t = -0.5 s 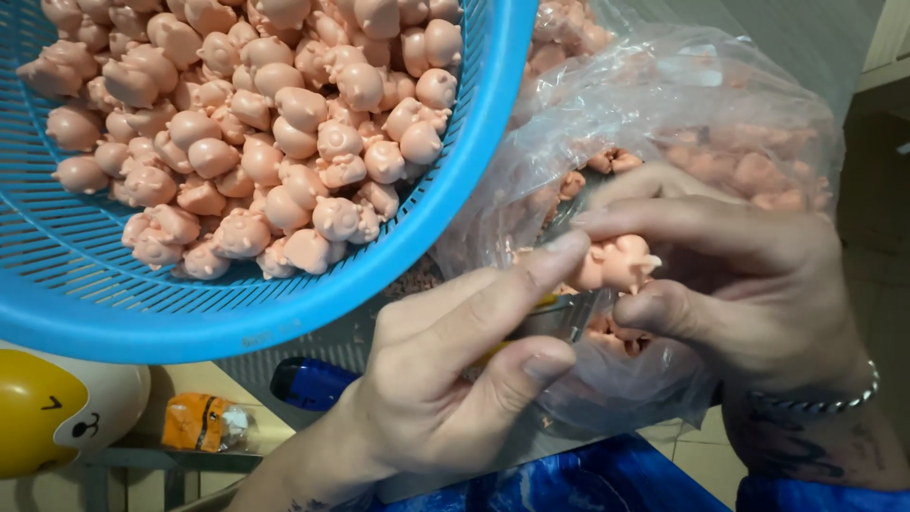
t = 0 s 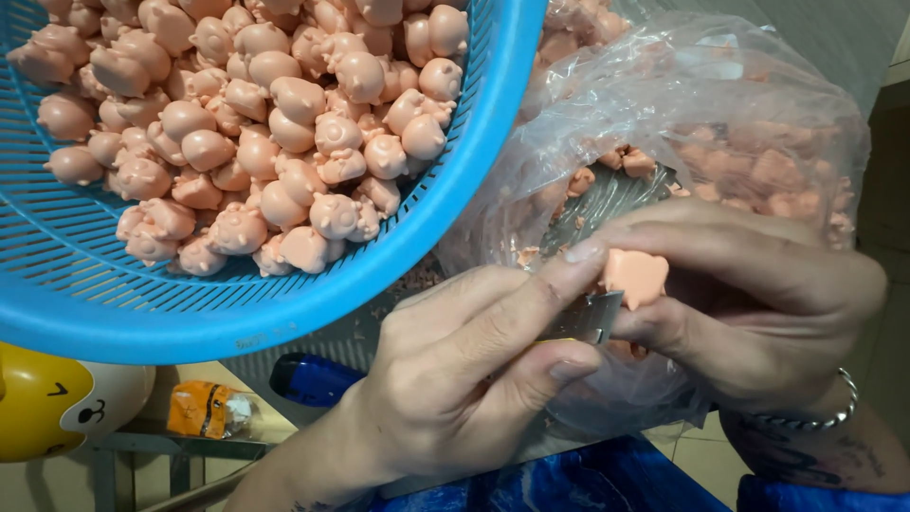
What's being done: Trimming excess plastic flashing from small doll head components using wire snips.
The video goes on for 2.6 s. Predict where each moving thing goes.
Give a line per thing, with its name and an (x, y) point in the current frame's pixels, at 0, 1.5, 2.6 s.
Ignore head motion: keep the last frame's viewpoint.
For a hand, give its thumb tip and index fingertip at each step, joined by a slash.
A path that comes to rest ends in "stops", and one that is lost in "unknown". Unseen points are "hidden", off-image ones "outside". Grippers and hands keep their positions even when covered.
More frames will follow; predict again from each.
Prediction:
right hand: (615, 331)/(625, 248) (665, 264)/(603, 213) (655, 300)/(609, 227)

